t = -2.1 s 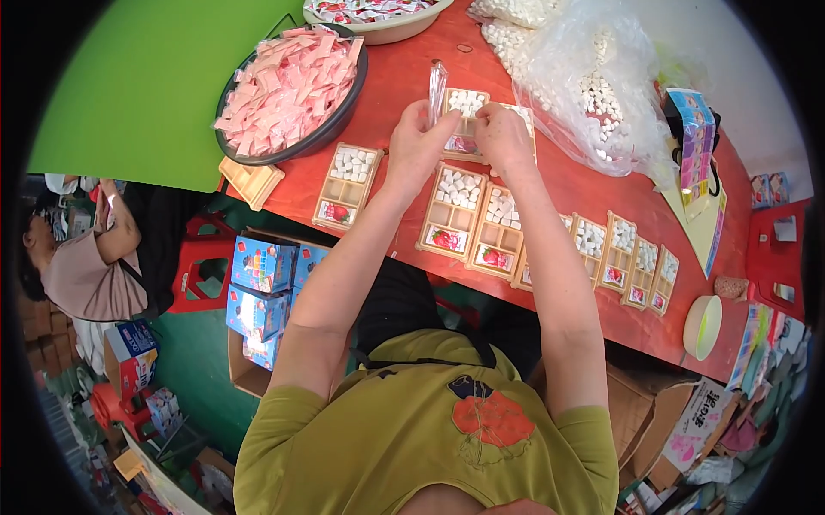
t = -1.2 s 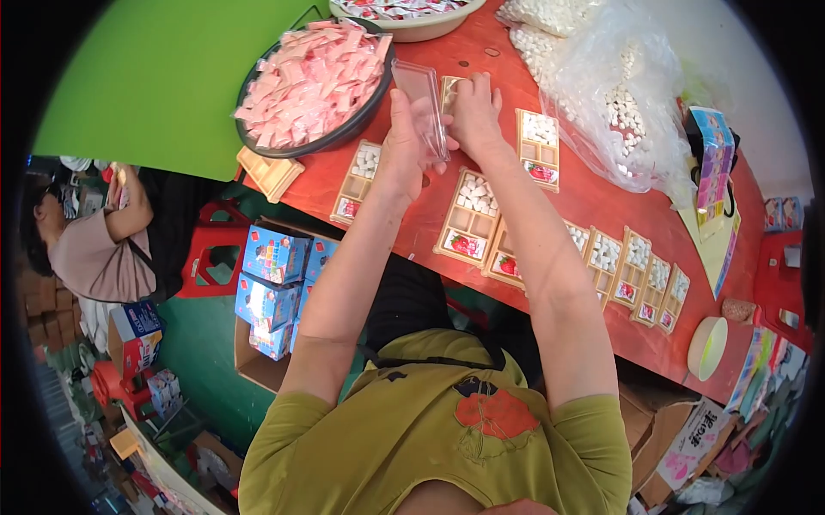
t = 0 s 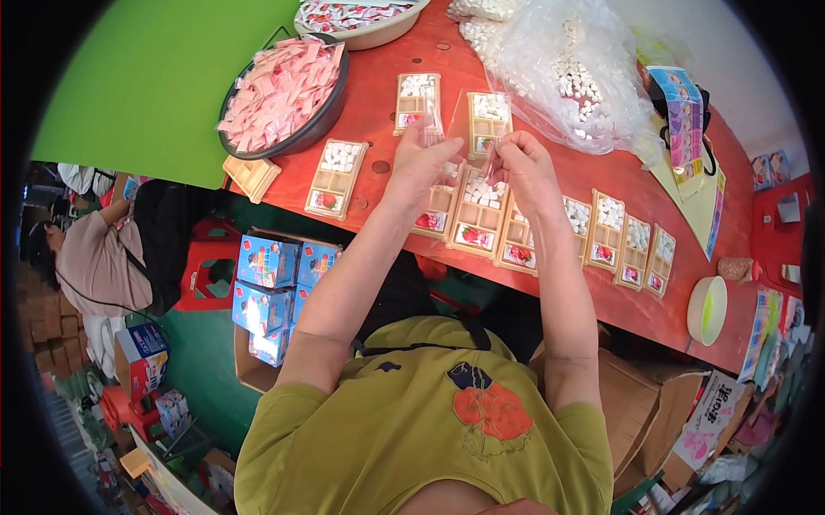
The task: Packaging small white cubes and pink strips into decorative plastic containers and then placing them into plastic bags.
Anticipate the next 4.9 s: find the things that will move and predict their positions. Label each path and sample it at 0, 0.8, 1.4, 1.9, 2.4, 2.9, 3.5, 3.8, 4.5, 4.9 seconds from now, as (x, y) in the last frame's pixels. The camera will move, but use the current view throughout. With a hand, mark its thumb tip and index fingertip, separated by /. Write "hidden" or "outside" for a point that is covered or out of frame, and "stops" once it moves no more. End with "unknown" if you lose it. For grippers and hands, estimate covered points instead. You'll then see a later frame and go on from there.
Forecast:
thin stack of clear plastic lids: (432, 129) (440, 131) (441, 139) (444, 122) (431, 101) (452, 101) (454, 92) (456, 87) (461, 84) (458, 80)
clear plastic lid: (477, 131) (488, 136) (469, 138) (487, 127) (491, 123) (492, 125) (488, 124) stops
left hand: (461, 138)/(442, 121) (475, 148)/(467, 130) (476, 159)/(465, 138) (466, 135)/(448, 117) (466, 116)/(452, 104) (478, 128)/(468, 118) (469, 117)/(461, 113) (485, 112)/(474, 106) (490, 104)/(479, 100) (480, 87)/(465, 93)
right hand: (494, 144)/(489, 148) (488, 152)/(474, 159) (477, 157)/(465, 166) (502, 135)/(502, 125) (533, 114)/(542, 94) (498, 121)/(530, 94) (493, 140)/(493, 110) (501, 131)/(507, 109) (496, 122)/(507, 106) (486, 117)/(492, 99)

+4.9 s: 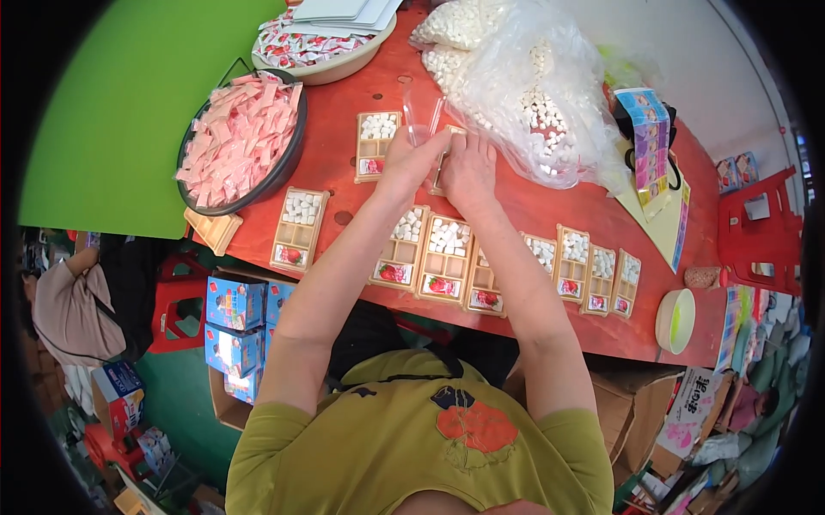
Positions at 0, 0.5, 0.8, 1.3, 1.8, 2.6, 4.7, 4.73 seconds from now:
thin stack of clear plastic lids: (421, 118) (418, 164) (444, 207) (484, 274) (464, 292) (399, 241) hidden hidden
plastic bag of white cubes: (535, 95) (535, 95) (535, 95) (535, 95) (535, 95) (535, 95) (539, 69) (541, 68)
left hand: (444, 128)/(429, 131) (379, 154)/(436, 161) (396, 196)/(467, 195) (465, 269)/(477, 256) (429, 284)/(443, 275) (415, 284)/(407, 262) (485, 52)/(491, 46) (492, 49)/(498, 42)
right hand: (449, 153)/(456, 133) (432, 185)/(432, 176) (434, 248)/(431, 241) (491, 297)/(487, 303) (468, 300)/(454, 304) (420, 250)/(431, 224) (500, 112)/(513, 84) (499, 104)/(511, 78)

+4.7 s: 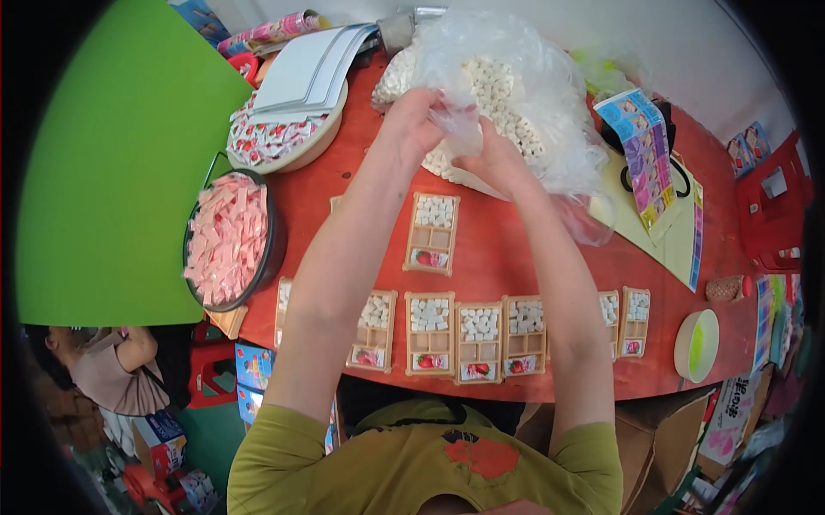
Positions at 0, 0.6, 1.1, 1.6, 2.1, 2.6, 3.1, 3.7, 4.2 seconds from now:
tan compartment tray with white cubes: (432, 233) (432, 233) (432, 233) (432, 233) (432, 233) (432, 233) (432, 233) (432, 252) (426, 241)
plastic bag of white cubes: (500, 103) (489, 92) (488, 103) (496, 113) (494, 124) (492, 119) (492, 119) (492, 119) (484, 106)
small white cube: hidden hidden hidden (474, 204) (474, 204) (455, 211) hidden hidden hidden
left hand: (439, 100)/(445, 88) (406, 120)/(379, 106) (433, 127)/(430, 120) (452, 121)/(454, 109) (459, 163)/(425, 127) (442, 194)/(428, 172) (415, 199)/(416, 182) (449, 245)/(436, 207) (383, 68)/(384, 66)
right hand: (462, 158)/(471, 124) (454, 141)/(448, 118) (483, 154)/(472, 139) (495, 166)/(495, 153) (480, 216)/(479, 205) (471, 207)/(476, 194) (485, 184)/(487, 174) (436, 197)/(429, 186) (478, 159)/(475, 146)

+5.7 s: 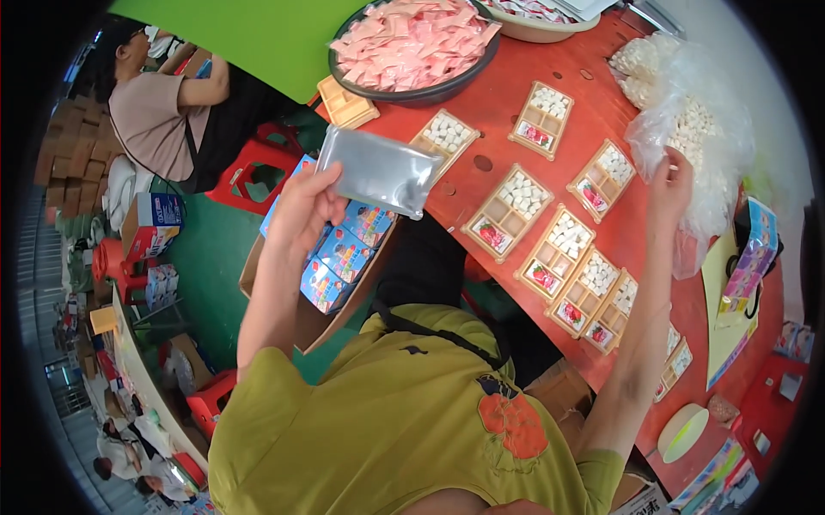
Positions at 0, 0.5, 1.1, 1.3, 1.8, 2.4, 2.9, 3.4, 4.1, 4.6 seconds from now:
plastic bag of white cubes: (693, 131) (685, 163) stops
thick stack of clear plastic lids: (379, 171) (342, 176) (397, 194) (426, 208) (518, 219) (526, 261) (499, 257) (456, 252) (447, 260) (437, 245)
left hand: (334, 162)/(343, 169) (312, 191)/(319, 190) (348, 184)/(368, 179) (385, 184)/(403, 177) (531, 266)/(550, 227) (539, 306)/(561, 265) (505, 315)/(536, 258) (466, 298)/(479, 256) (455, 286)/(470, 261) (451, 273)/(465, 248)
right hand: (657, 157)/(660, 147) (411, 160)/(417, 136) (485, 189)/(516, 165) (490, 242)/(522, 198) (509, 288)/(517, 270) (521, 298)/(520, 295) (494, 299)/(492, 291) (460, 292)/(464, 291) (468, 287)/(458, 287) (497, 266)/(495, 268)

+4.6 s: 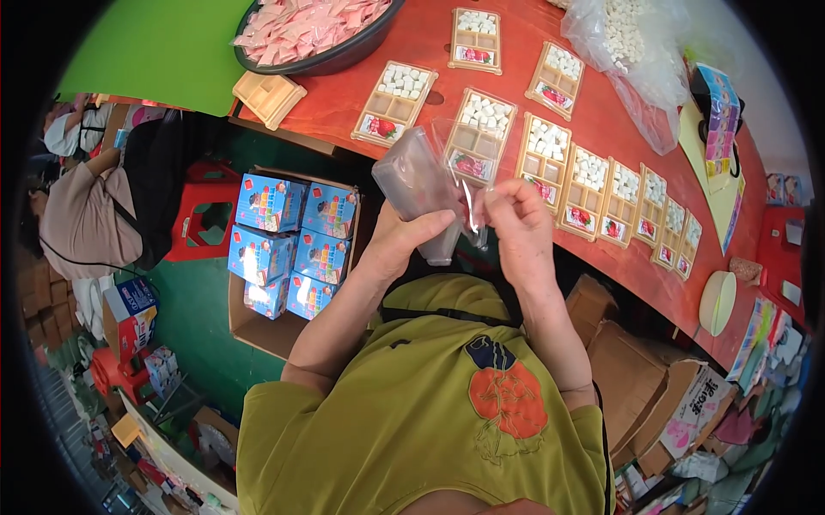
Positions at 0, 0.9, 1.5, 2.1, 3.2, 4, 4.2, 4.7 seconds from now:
thick stack of clear plastic lids: (419, 193) (436, 169) (503, 198) (487, 190) (529, 217) (559, 199) (564, 197) (578, 209)
clear plastic lid: (462, 180) (543, 160) (557, 162) (547, 154) (582, 161) stops
clear plastic lid: hidden hidden hidden hidden hidden (594, 195) (618, 225) hidden
left hand: (447, 214)/(449, 187) (449, 180)/(459, 140) (520, 217)/(523, 185) (496, 195)/(496, 176) (558, 233)/(553, 220) (591, 217)/(575, 193) (596, 222)/(574, 189) (604, 244)/(594, 209)
right hand: (491, 191)/(489, 194) (570, 168)/(564, 157) (555, 176)/(572, 157) (527, 141)/(534, 119) (533, 249)/(528, 249) (626, 219)/(624, 192) (627, 234)/(616, 194) (597, 252)/(591, 247)

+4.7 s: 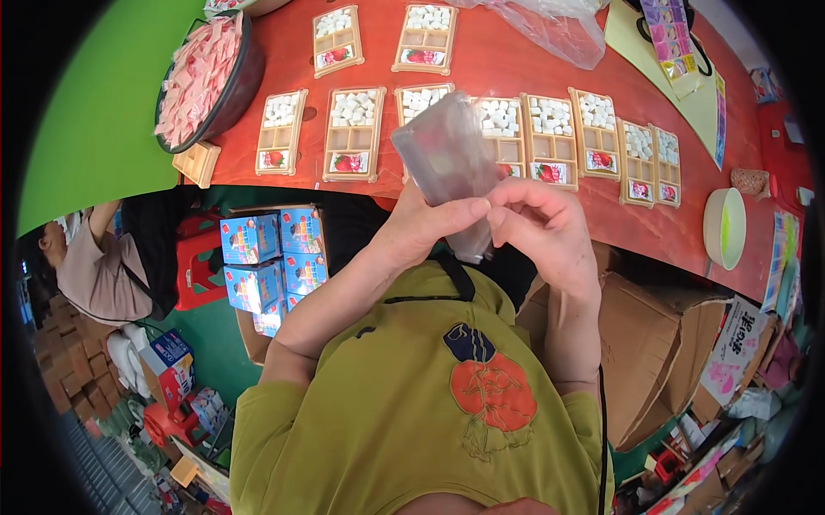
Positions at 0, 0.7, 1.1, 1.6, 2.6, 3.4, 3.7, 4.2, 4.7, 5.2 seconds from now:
thick stack of clear plastic lids: (449, 170) (449, 176) (455, 184) (454, 193) (451, 189) (459, 217) (471, 217) (423, 182) (454, 201) (460, 198)
left hand: (485, 201)/(488, 161) (481, 219)/(480, 166) (459, 214)/(491, 185) (432, 197)/(491, 197) (444, 195)/(481, 190) (446, 215)/(504, 209) (381, 177)/(491, 191) (425, 204)/(445, 134) (454, 204)/(483, 179) (468, 195)/(478, 175)
right hand: (489, 212)/(483, 207) (469, 231)/(469, 227) (467, 228)/(460, 229) (464, 227)/(452, 229) (460, 227)/(454, 226) (516, 201)/(524, 163) (517, 177)/(522, 126) (478, 216)/(474, 180) (469, 243)/(462, 243) (486, 231)/(483, 234)

